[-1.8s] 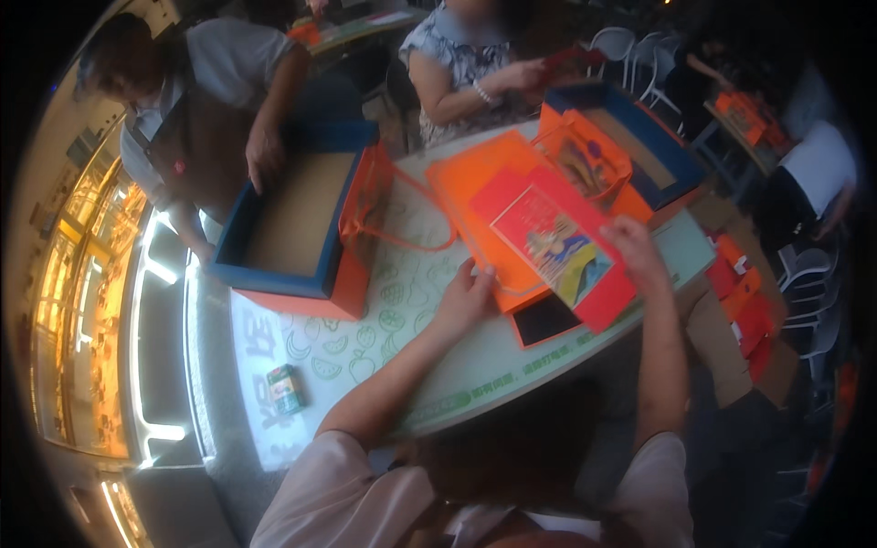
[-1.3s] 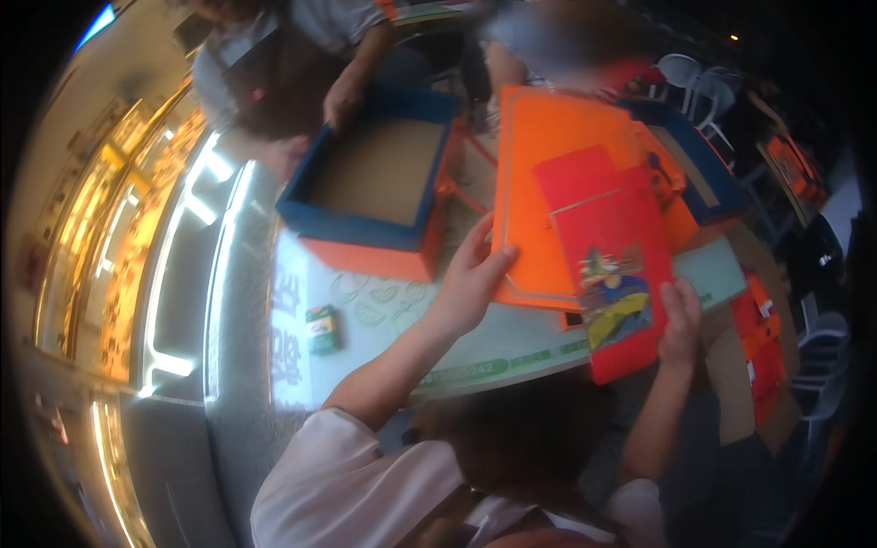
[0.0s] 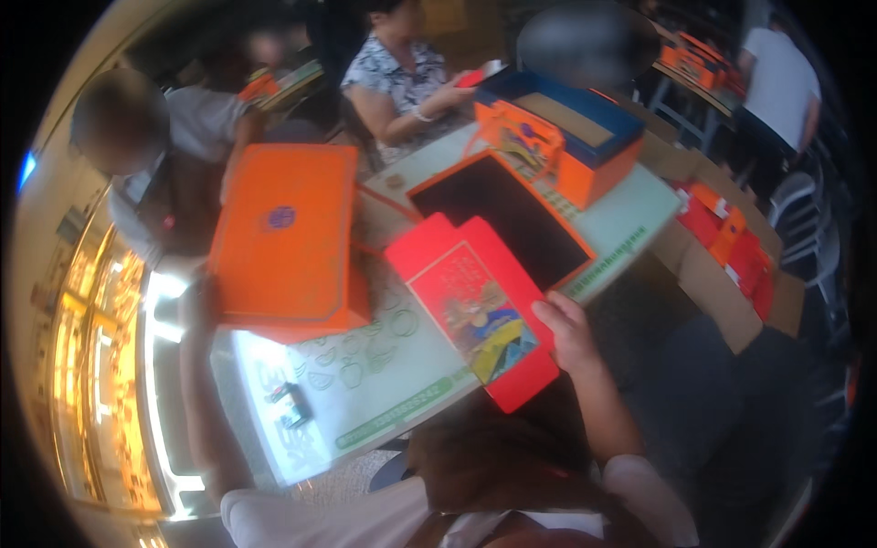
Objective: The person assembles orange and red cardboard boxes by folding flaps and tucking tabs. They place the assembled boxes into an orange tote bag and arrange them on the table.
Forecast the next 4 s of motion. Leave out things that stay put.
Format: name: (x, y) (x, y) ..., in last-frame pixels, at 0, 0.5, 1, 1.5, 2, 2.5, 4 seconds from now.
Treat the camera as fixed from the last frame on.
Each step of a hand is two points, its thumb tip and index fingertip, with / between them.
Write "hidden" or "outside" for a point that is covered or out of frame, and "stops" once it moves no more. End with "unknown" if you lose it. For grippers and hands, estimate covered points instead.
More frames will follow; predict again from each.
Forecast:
red printed folding carton: (480, 312) (477, 319) (481, 328) (468, 341) (474, 343) (470, 341) (509, 275)
orange gift box lid with blue emblem: (285, 236) (278, 245) (280, 246) (285, 240) (292, 232) (301, 220) (308, 248)
left hand: (205, 277)/(207, 270) (202, 277)/(209, 278) (204, 281)/(211, 278) (211, 277)/(213, 278) (235, 277)/(230, 268) (323, 315)/(293, 284) (475, 293)/(485, 276)
right hand: (538, 305)/(530, 302) (541, 312)/(532, 307) (543, 320)/(532, 315) (526, 330)/(521, 332) (527, 333)/(518, 333) (526, 334)/(518, 335) (562, 328)/(557, 325)

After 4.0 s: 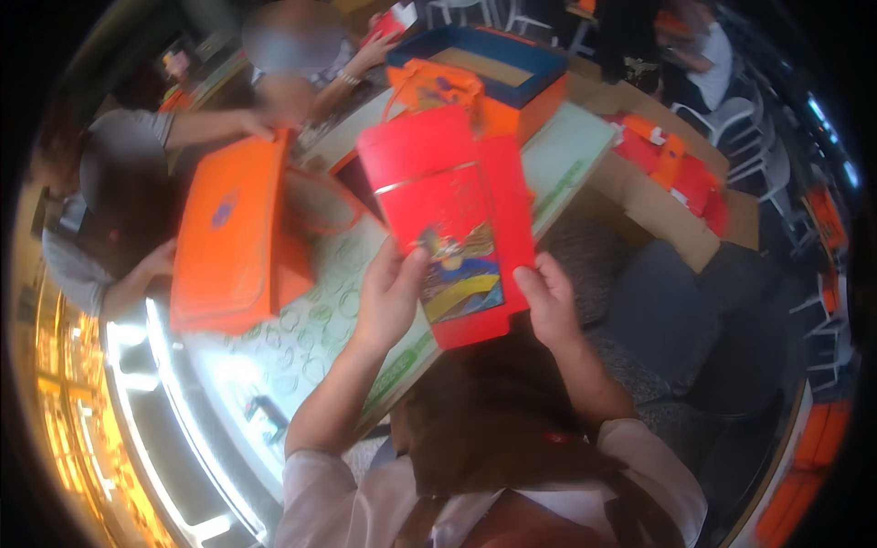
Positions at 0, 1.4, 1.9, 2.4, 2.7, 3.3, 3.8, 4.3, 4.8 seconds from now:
red printed folding carton: (452, 226) (482, 268) (481, 271) (484, 289) (490, 301) stops
left hand: (420, 250)/(427, 232) (463, 296)/(452, 250) (454, 297)/(445, 258) (467, 327)/(462, 255) (485, 339)/(477, 257) (485, 331)/(483, 268) (486, 325)/(474, 254) (487, 342)/(463, 251) (495, 355)/(466, 251)
right hand: (519, 271)/(512, 269) (549, 289)/(505, 278) (548, 295)/(495, 285) (539, 310)/(490, 273) (515, 321)/(490, 269) (514, 315)/(495, 267) (509, 316)/(488, 271) (504, 320)/(495, 269) (498, 336)/(505, 268)

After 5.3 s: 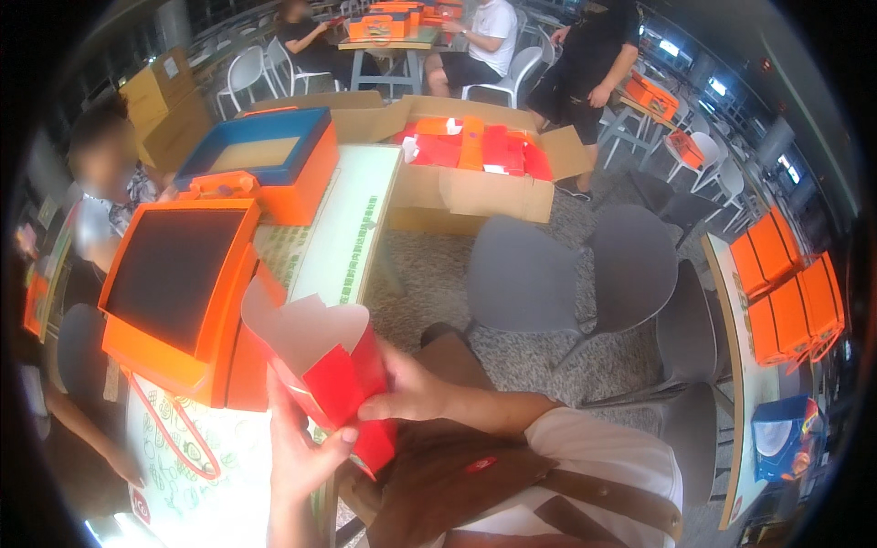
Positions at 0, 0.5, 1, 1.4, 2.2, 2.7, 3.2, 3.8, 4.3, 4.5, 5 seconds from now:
red printed folding carton: (333, 379) (329, 370) (311, 382) (315, 386) (326, 342) (328, 303) (299, 343) (290, 336) (275, 354) (312, 349) (358, 353)
left hand: (359, 429)/(279, 345) (350, 447)/(296, 348) (338, 429)/(293, 348) (314, 426)/(301, 356) (331, 391)/(329, 373) (339, 386)/(336, 374) (281, 380)/(281, 365) (299, 382)/(287, 365) (277, 394)/(268, 368) (278, 380)/(269, 361) (331, 380)/(323, 358)
right hand: (367, 417)/(336, 333) (363, 422)/(340, 330) (368, 415)/(331, 314) (353, 407)/(328, 320) (365, 329)/(366, 294) (377, 344)/(369, 316) (366, 340)/(350, 337) (339, 372)/(346, 351) (347, 368)/(349, 353) (362, 369)/(356, 348) (390, 345)/(383, 317)

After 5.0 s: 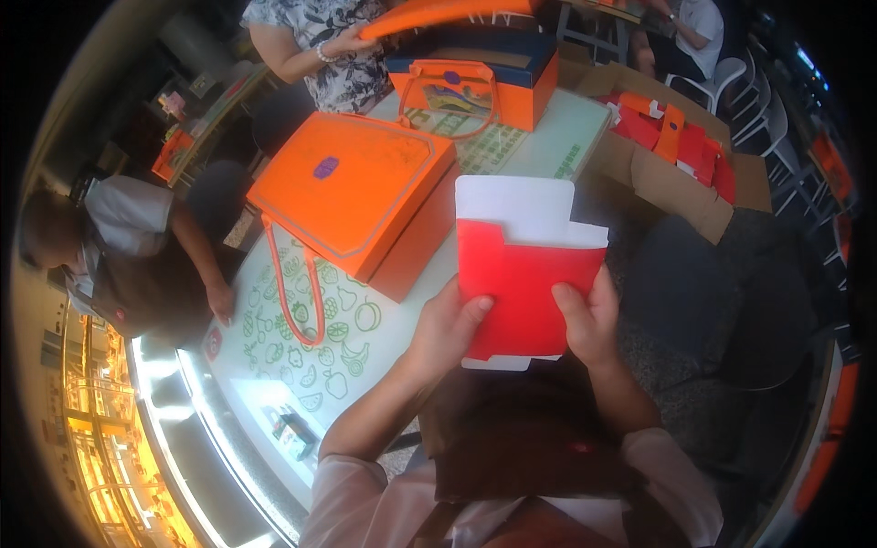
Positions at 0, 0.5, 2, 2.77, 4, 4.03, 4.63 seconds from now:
red printed folding carton: (525, 281) (503, 279) (503, 309) (511, 337) (500, 345) (499, 345) (492, 352)
left hand: (487, 296)/(486, 273) (468, 274)/(452, 244) (477, 298)/(462, 272) (481, 305)/(466, 315) (489, 303)/(474, 263) (486, 299)/(473, 260) (466, 283)/(477, 280)
right hand: (561, 285)/(563, 257) (544, 287)/(547, 256) (550, 275)/(539, 260) (535, 298)/(526, 294) (534, 275)/(523, 262) (534, 276)/(522, 263) (534, 272)/(520, 275)

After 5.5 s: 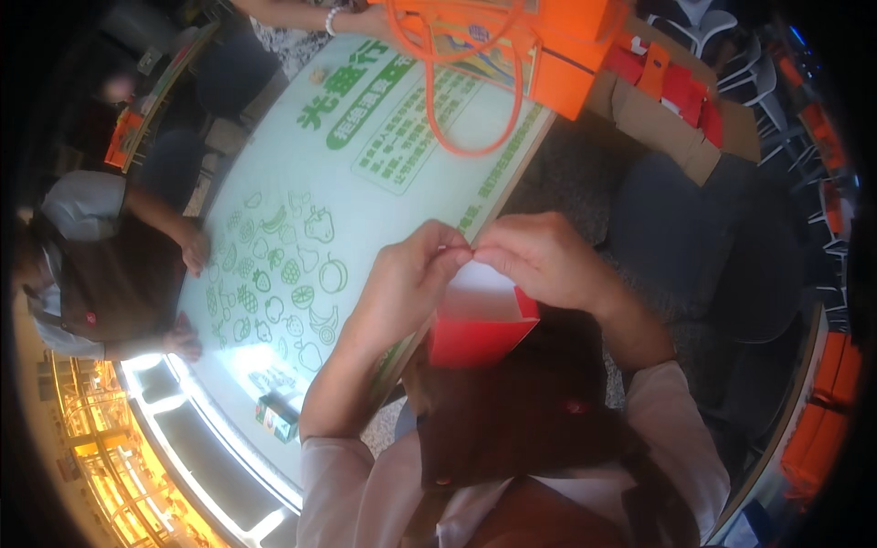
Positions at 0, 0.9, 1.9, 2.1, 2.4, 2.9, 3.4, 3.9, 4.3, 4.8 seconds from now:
red printed folding carton: (480, 315) (478, 307) (484, 281) (485, 294) (491, 304) (491, 303) (498, 302) stops
left hand: (459, 253)/(458, 247) (447, 238)/(446, 241) (436, 233)/(437, 205) (459, 269)/(460, 219) (457, 289)/(470, 236) (455, 253)/(471, 224) (467, 261)/(484, 223) (472, 270)/(489, 229) (486, 302)/(496, 233) (464, 262)/(489, 236)
right hand: (490, 258)/(485, 249) (486, 243)/(487, 238) (508, 257)/(506, 196) (505, 275)/(498, 208) (507, 278)/(497, 214) (506, 277)/(496, 214) (508, 273)/(500, 215) (509, 275)/(500, 218) (513, 277)/(506, 222) (519, 281)/(509, 221)

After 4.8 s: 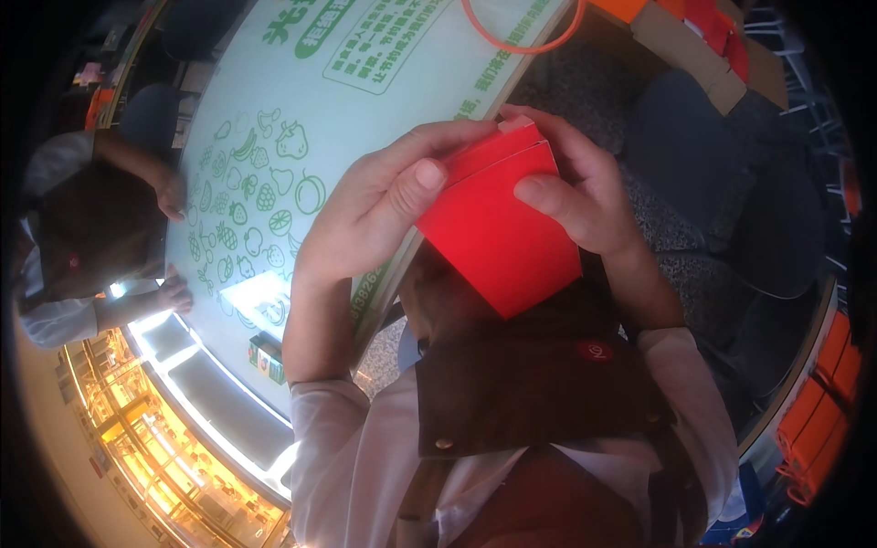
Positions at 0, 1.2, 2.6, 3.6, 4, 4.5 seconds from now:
red printed folding carton: (497, 222) (499, 224) (497, 229) (485, 223) (485, 224) (485, 207)
left hand: (443, 165)/(481, 133) (461, 155)/(483, 134) (472, 145)/(485, 110) (477, 154)/(479, 113) (482, 160)/(487, 119) (449, 134)/(449, 100)
right hand: (521, 189)/(507, 115) (515, 187)/(510, 125) (607, 190)/(589, 173) (587, 200)/(567, 182) (565, 194)/(548, 165) (558, 195)/(568, 148)

